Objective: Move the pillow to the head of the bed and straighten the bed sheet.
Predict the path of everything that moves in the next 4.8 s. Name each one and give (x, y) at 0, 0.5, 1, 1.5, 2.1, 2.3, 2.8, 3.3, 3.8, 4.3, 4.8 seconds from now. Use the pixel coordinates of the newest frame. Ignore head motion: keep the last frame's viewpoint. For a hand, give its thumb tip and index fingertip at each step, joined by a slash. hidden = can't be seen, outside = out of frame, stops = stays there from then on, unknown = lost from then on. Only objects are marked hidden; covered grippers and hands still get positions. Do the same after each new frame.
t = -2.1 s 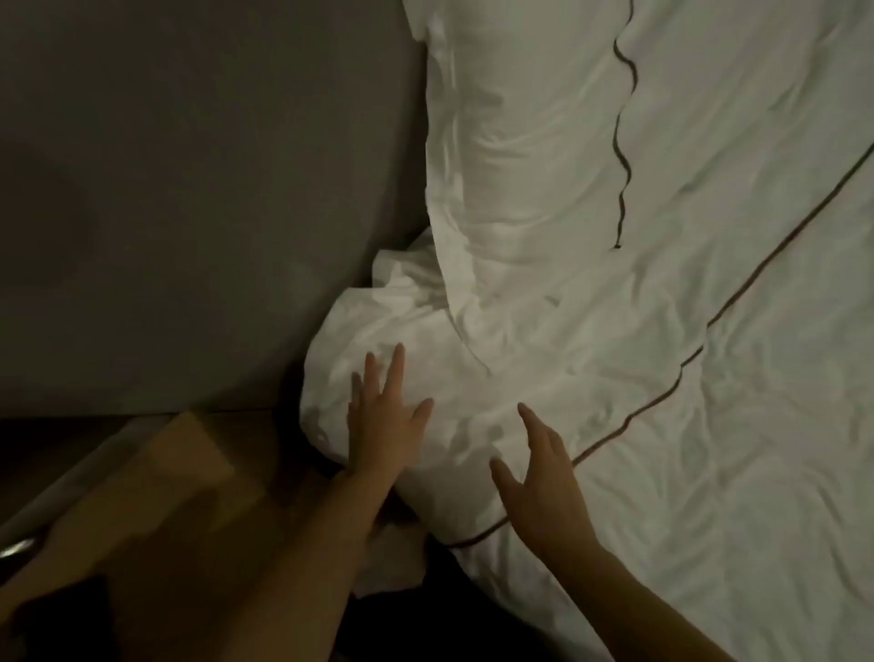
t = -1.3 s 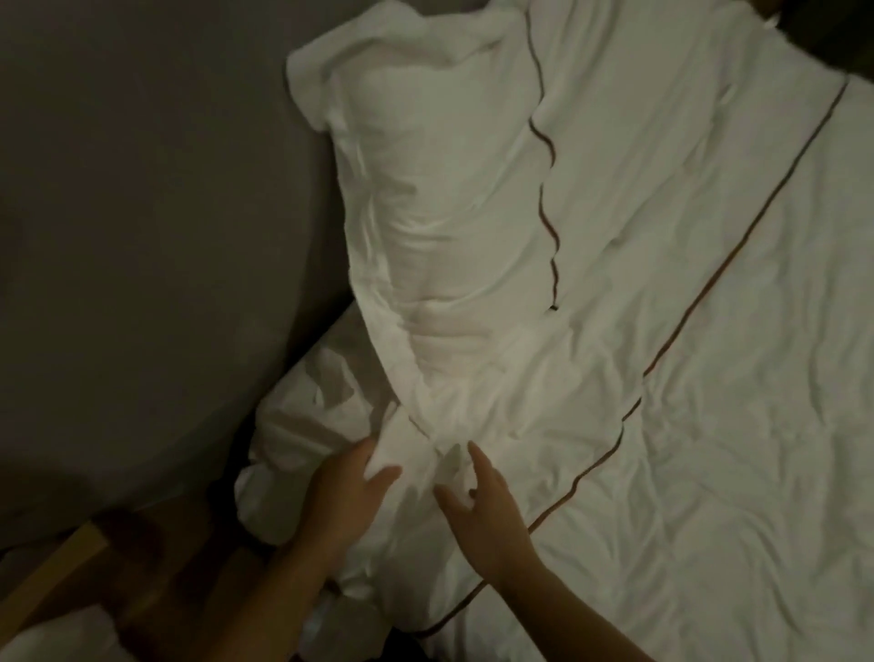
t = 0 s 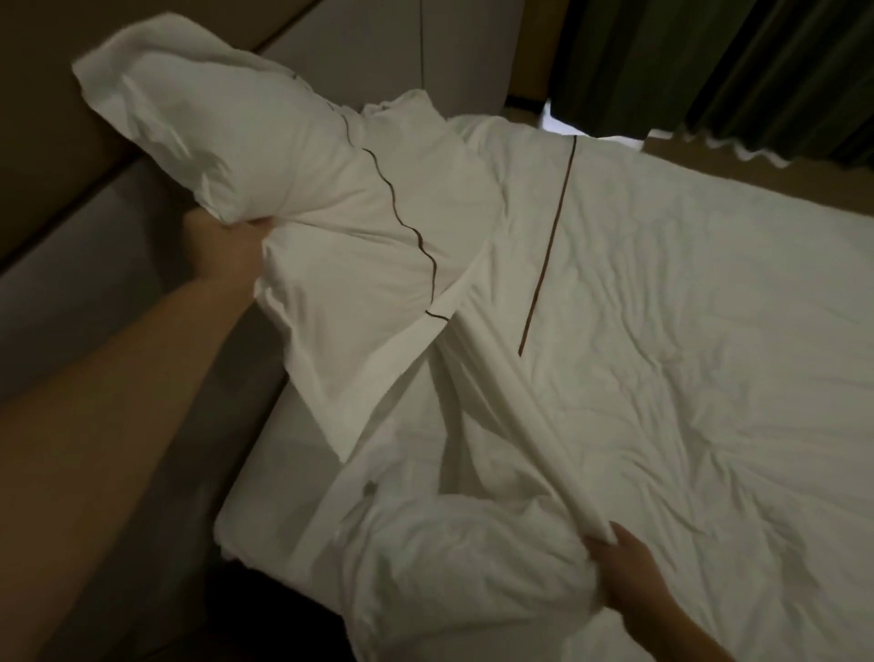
white pillow with a dark stripe: (348, 225) (368, 283) stops
white duvet sheet with a dark stripe: (696, 382) (727, 421) (802, 464) outside outside outside outside outside outside (861, 569) outside
left hand: (276, 211)/(253, 200) (452, 560)/(471, 498) outside/(488, 660) outside outside/(600, 577) outside/(618, 587) outside outside outside outside outside
right hand: (585, 545)/(579, 542) (557, 535)/(549, 512) (540, 622)/(596, 572) outside outside outside outside outside outside outside outside

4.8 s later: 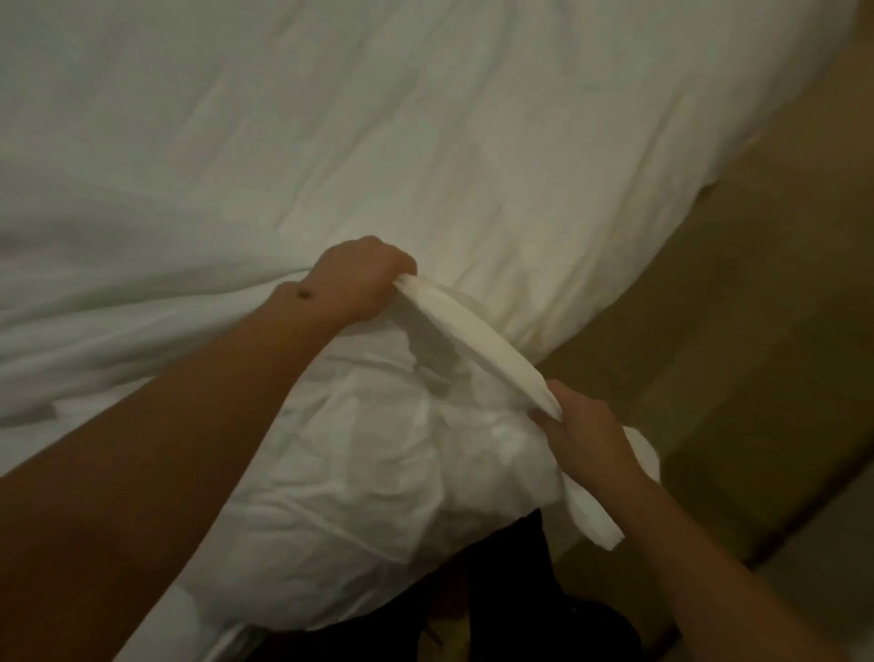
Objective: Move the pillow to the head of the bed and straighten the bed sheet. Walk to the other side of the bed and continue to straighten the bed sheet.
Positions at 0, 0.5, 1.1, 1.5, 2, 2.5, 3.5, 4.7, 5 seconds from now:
white duvet sheet with a dark stripe: (369, 191) (406, 291) stops
left hand: (383, 282)/(410, 281) (358, 477)/(346, 423) outside outside (830, 322)/(648, 109) unknown
right hand: (533, 408)/(532, 394) (433, 408)/(436, 352) (63, 532)/(57, 468) (133, 599)/(157, 509) outside unknown

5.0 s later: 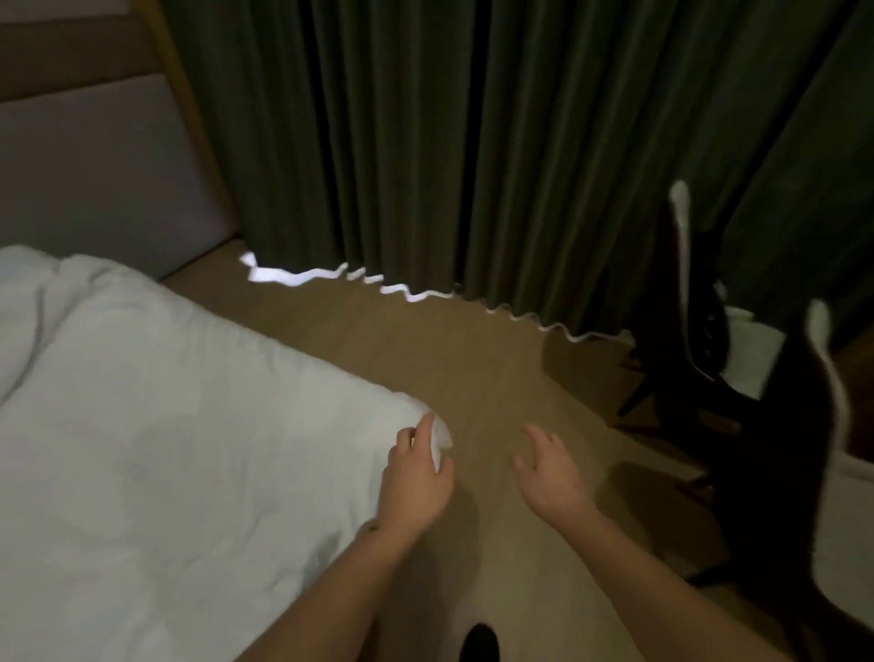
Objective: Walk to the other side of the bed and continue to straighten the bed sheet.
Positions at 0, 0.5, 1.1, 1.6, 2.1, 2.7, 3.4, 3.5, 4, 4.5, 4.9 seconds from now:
white duvet sheet with a dark stripe: (157, 471) (157, 471) (157, 471) (157, 471) (157, 471) (157, 471) (157, 471) (157, 471) (157, 471) outside outside
left hand: (449, 450)/(431, 412) (384, 306)/(361, 295) (301, 207)/(275, 205) (251, 180)/(228, 182) (151, 196)/(130, 203) (54, 216)/(25, 222) outside outside outside outside outside
right hand: (516, 456)/(525, 427) (431, 295)/(427, 284) (322, 200)/(311, 195) (255, 171)/(241, 170) (150, 175)/(136, 175) (63, 216)/(53, 222) outside outside outside outside outside

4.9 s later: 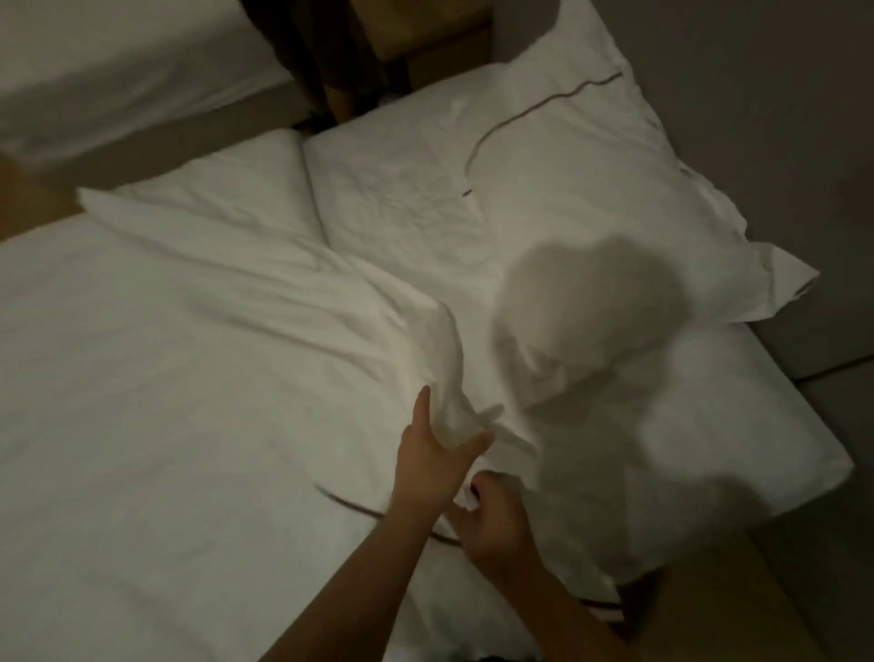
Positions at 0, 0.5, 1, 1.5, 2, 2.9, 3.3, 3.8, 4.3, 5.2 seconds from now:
white duvet sheet with a dark stripe: (205, 396) (55, 569) (47, 591) (50, 590) (22, 610) outside outside outside outside (209, 637)
left hand: (492, 432)/(429, 383) outside outside outside outside outside outside outside outside outside
right hand: (437, 500)/(461, 510) outside outside outside outside outside outside outside outside outside

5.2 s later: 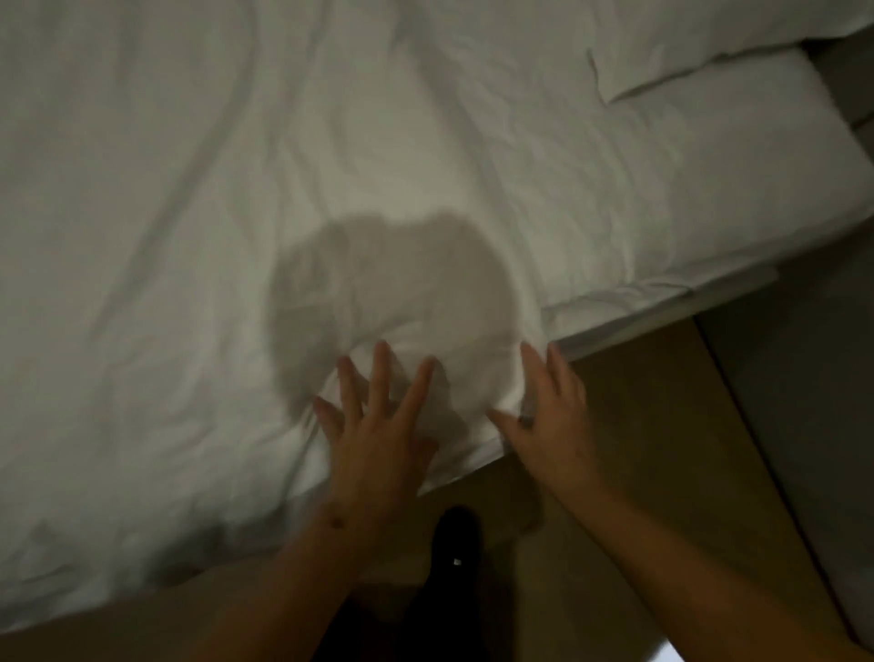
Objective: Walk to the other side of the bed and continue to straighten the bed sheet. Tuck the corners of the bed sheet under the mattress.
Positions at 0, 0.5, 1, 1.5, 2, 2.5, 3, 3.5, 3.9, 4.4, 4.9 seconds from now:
white duvet sheet with a dark stripe: (205, 273) (286, 280) (336, 303) (359, 283) (51, 211) stops
left hand: (441, 440)/(426, 358) (496, 452)/(491, 363) (500, 438)/(506, 373) (619, 458)/(609, 401) (389, 482)/(334, 364) unknown
right hand: (487, 411)/(527, 344) (518, 414)/(546, 406) (500, 435)/(556, 402) (618, 444)/(638, 421) (459, 432)/(461, 375) unknown

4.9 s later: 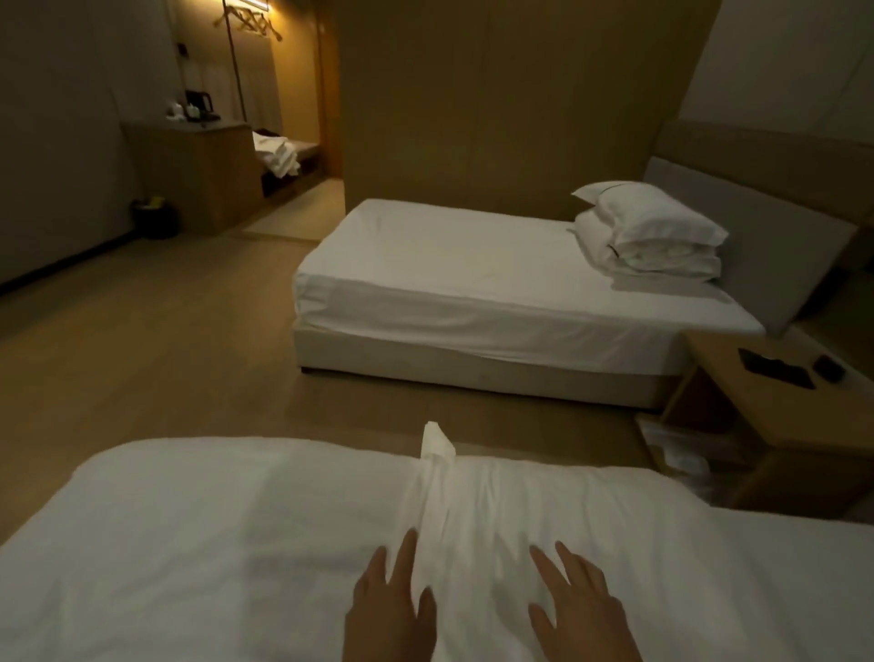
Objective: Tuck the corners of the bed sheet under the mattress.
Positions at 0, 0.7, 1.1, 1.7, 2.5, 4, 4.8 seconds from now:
white duvet sheet with a dark stripe: (369, 553) (369, 553) (379, 579) (379, 581) outside stops
left hand: (434, 576)/(406, 512) (464, 529)/(463, 502) (399, 459)/(399, 466) (401, 446)/(374, 440) (429, 643)/(426, 593) unknown
right hand: (523, 589)/(531, 527) (486, 532)/(496, 515) stops

